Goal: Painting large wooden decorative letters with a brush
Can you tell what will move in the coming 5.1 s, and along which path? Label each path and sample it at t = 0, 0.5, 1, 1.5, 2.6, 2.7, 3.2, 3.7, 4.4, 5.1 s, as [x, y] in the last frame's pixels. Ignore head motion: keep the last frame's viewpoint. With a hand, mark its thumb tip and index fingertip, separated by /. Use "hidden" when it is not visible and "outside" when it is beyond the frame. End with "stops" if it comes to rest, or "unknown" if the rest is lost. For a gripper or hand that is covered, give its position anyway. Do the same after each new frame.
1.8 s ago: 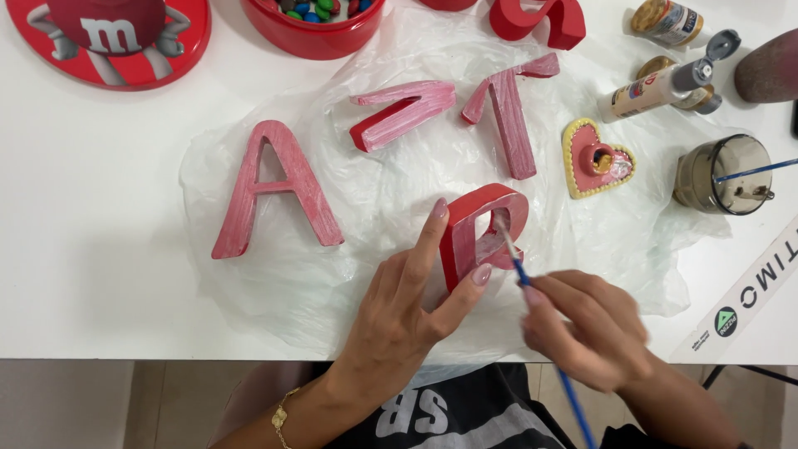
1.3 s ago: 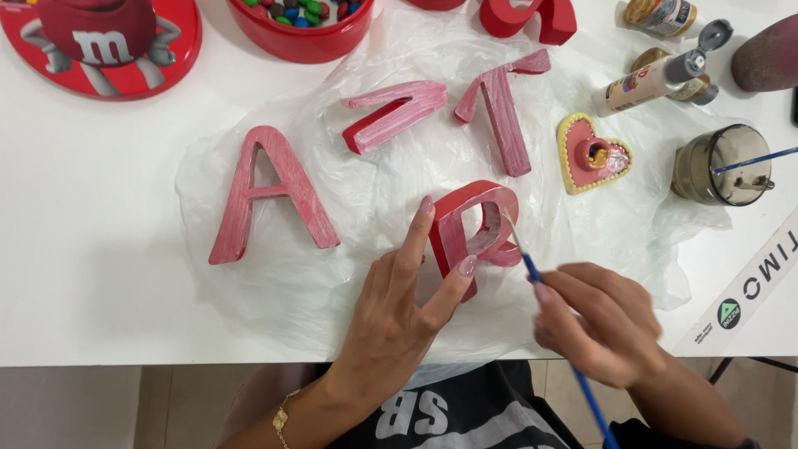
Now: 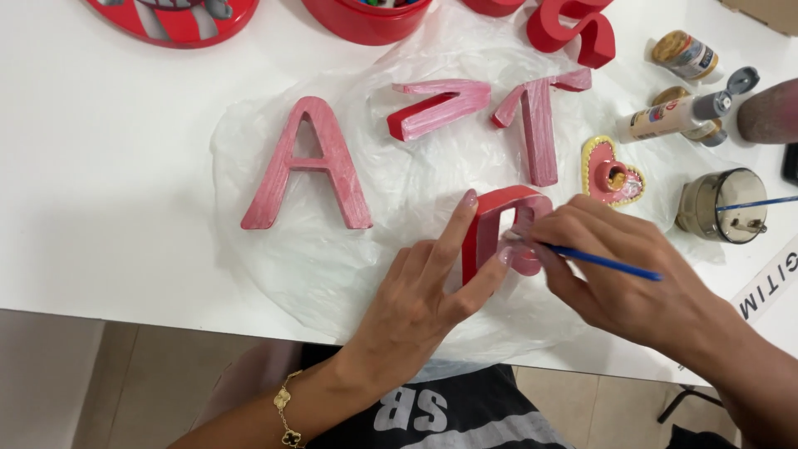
blue-handled paintbrush: [583, 257] [573, 242] [583, 234] [565, 249] [587, 249] [605, 262] [595, 283] [594, 332] [611, 313] [621, 320]
left hand: [439, 256]/[502, 259] [450, 256]/[500, 256] [442, 254]/[500, 255] [440, 255]/[499, 252] [434, 255]/[489, 262] [428, 257]/[492, 260] [434, 256]/[494, 259] [435, 254]/[487, 262] stops
right hand: [535, 246]/[529, 235] [524, 240]/[522, 227] [529, 230]/[543, 228] [516, 244]/[526, 237] [531, 246]/[537, 239] [541, 242]/[556, 238] [535, 266]/[541, 254] [535, 283]/[547, 267] [553, 270]/[558, 261] [566, 271]/[564, 253]

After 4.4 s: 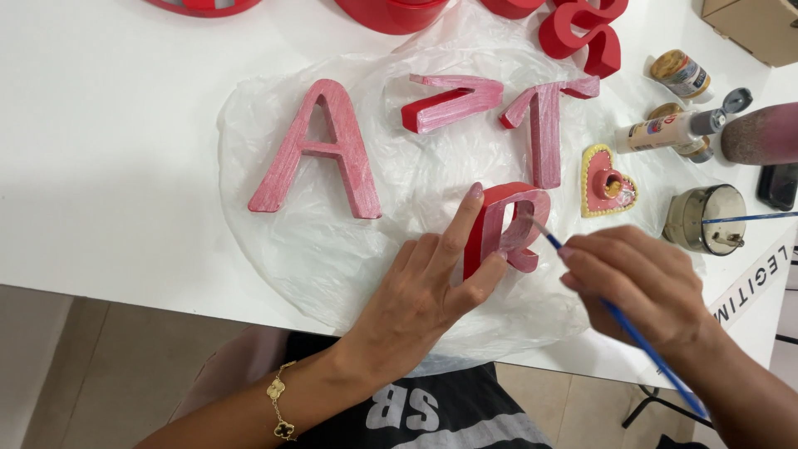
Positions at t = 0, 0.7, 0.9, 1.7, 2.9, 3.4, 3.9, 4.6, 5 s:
red wooden letter R: [504, 228] [505, 228] [505, 229] [506, 235] [602, 321] [627, 355] [541, 333] [576, 341] [598, 351]
blue-handled paintbrush: [616, 314] [628, 321] [650, 305] [788, 293] [668, 286] [624, 270] [636, 277] [616, 293] [604, 291]
left hand: [453, 252]/[496, 260] [450, 253]/[495, 263] [449, 252]/[495, 261] [502, 295]/[475, 228] [572, 377]/[548, 268] [601, 337]/[569, 243] [462, 267]/[457, 275] [520, 401]/[487, 287] [561, 414]/[516, 295]
right hand: [560, 271]/[566, 262] [574, 271]/[574, 254] [573, 272]/[574, 269] [780, 267]/[749, 255] [678, 286]/[653, 280] [641, 262]/[619, 268] [656, 269]/[635, 275] [638, 282]/[615, 287] [639, 289]/[612, 288]

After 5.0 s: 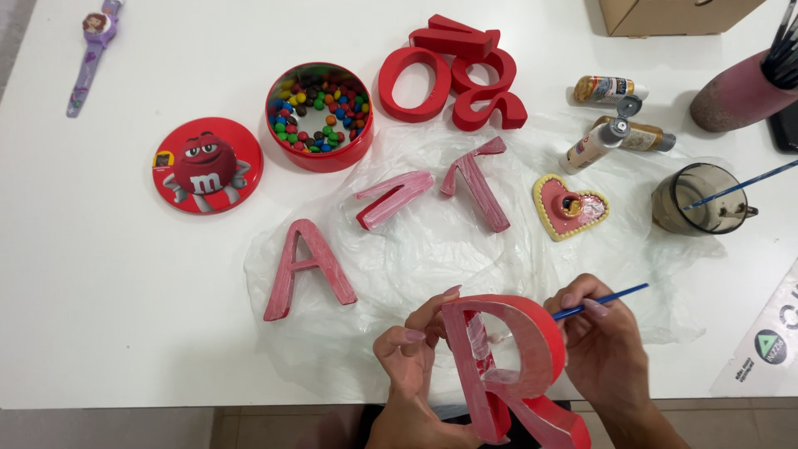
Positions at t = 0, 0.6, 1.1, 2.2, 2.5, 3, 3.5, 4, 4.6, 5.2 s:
red wooden letter R: [507, 374] [516, 378] [523, 380] [520, 378] [520, 380] [520, 379] [514, 364] stops
blue-handled paintbrush: [561, 314] [619, 338] [630, 337] [636, 342] [623, 336] [617, 318] [619, 323] [600, 326] [612, 326] [609, 313]
left hand: [487, 438]/[425, 344] [431, 367]/[425, 350] [432, 373]/[425, 353] [454, 396]/[428, 354] [426, 344]/[426, 356] [430, 343]/[425, 355] [506, 425]/[433, 343] stops
right hand: [591, 303]/[568, 309] [633, 335]/[615, 341] [638, 333]/[619, 341] [633, 340]/[615, 347] [627, 336]/[609, 339] [628, 317]/[610, 318] [629, 319]/[610, 319] [606, 324]/[587, 318] [617, 320]/[602, 318] [616, 311]/[600, 311]

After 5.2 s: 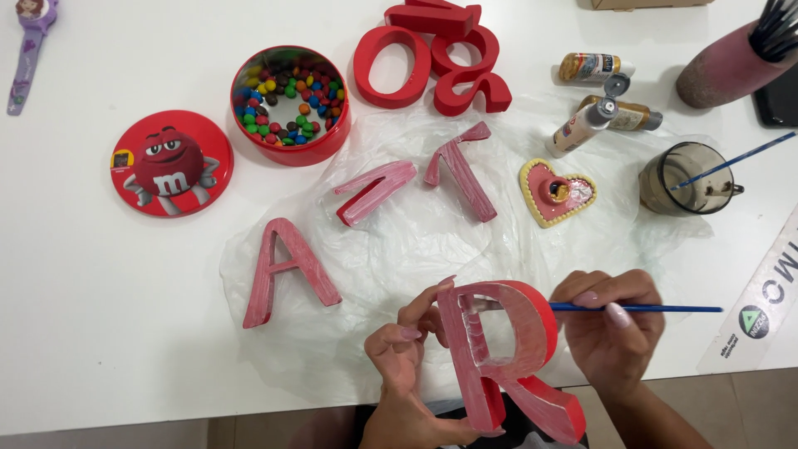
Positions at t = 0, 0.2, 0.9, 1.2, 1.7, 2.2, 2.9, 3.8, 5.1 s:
red wooden letter R: [503, 364] [503, 364] [502, 363] [502, 363] [504, 364] [478, 338] [472, 334] stops
blue-handled paintbrush: [598, 307] [599, 308] [597, 320] [597, 324] [605, 321] [566, 334] [543, 359] [549, 356] [550, 342]
left hand: [502, 428]/[420, 343] [501, 429]/[420, 342] [505, 429]/[420, 345] [505, 423]/[420, 344] [504, 426]/[419, 345] [494, 417]/[401, 337] [489, 405]/[396, 336] stops
right hand: [606, 304]/[590, 305] [604, 306]/[587, 308] [605, 318]/[586, 317] [603, 321]/[584, 320] [615, 316]/[601, 321] [560, 333]/[561, 325] [524, 359]/[539, 353] [535, 355]/[552, 354] [531, 347]/[540, 323]

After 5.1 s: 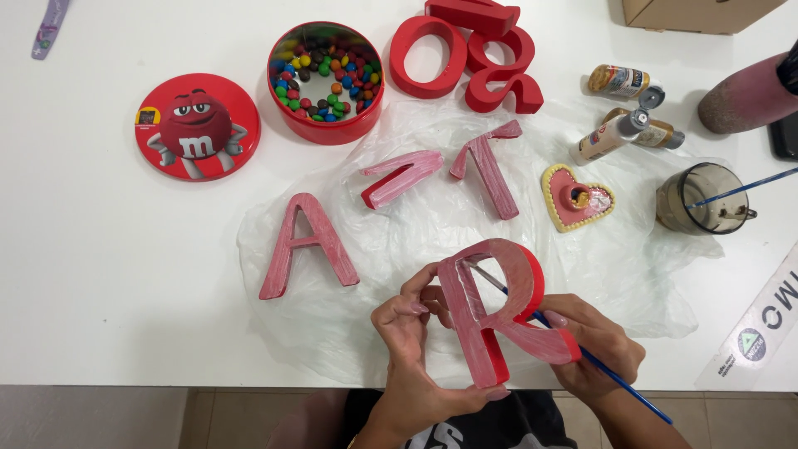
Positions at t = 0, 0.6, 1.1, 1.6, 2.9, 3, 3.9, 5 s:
red wooden letter R: [496, 318] [497, 317] [496, 317] [492, 316] [432, 311] [429, 313] [497, 327] [518, 307]
blue-handled paintbrush: [567, 340] [566, 339] [572, 348] [599, 358] [544, 399] [540, 399] [740, 294] [601, 401]
left hand: [507, 389]/[424, 315] [506, 389]/[422, 317] [506, 389]/[421, 318] [515, 378]/[413, 329] [423, 403]/[395, 331] [426, 403]/[397, 333] [517, 378]/[423, 368] [515, 344]/[468, 360]
right hand: [547, 343]/[559, 321] [545, 340]/[559, 321] [553, 336]/[566, 328] [581, 352]/[592, 339] [519, 400]/[520, 381] [513, 401]/[514, 360] outside/[741, 320] [612, 414]/[576, 393]

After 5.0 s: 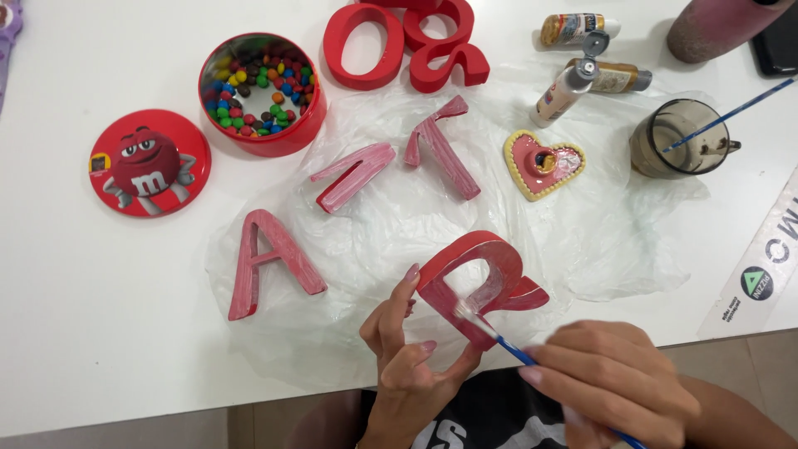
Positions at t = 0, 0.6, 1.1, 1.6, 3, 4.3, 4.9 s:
red wooden letter R: [478, 289] [476, 287] [492, 290] [495, 287] [460, 271] [485, 268] [486, 267]
blue-handled paintbrush: [555, 378] [556, 374] [598, 378] [598, 375] [653, 350] [587, 358] [569, 365]
left hand: [484, 327]/[427, 353] [479, 326]/[429, 351] [451, 313]/[445, 363] [450, 315]/[454, 356] [428, 321]/[447, 350] [431, 305]/[472, 330] [426, 307]/[472, 331]
right hand: [565, 390]/[530, 372] [575, 387]/[531, 361] [561, 344]/[527, 339] [584, 374]/[553, 352] [621, 339]/[600, 313] [559, 323]/[544, 303] [525, 319]/[515, 303]

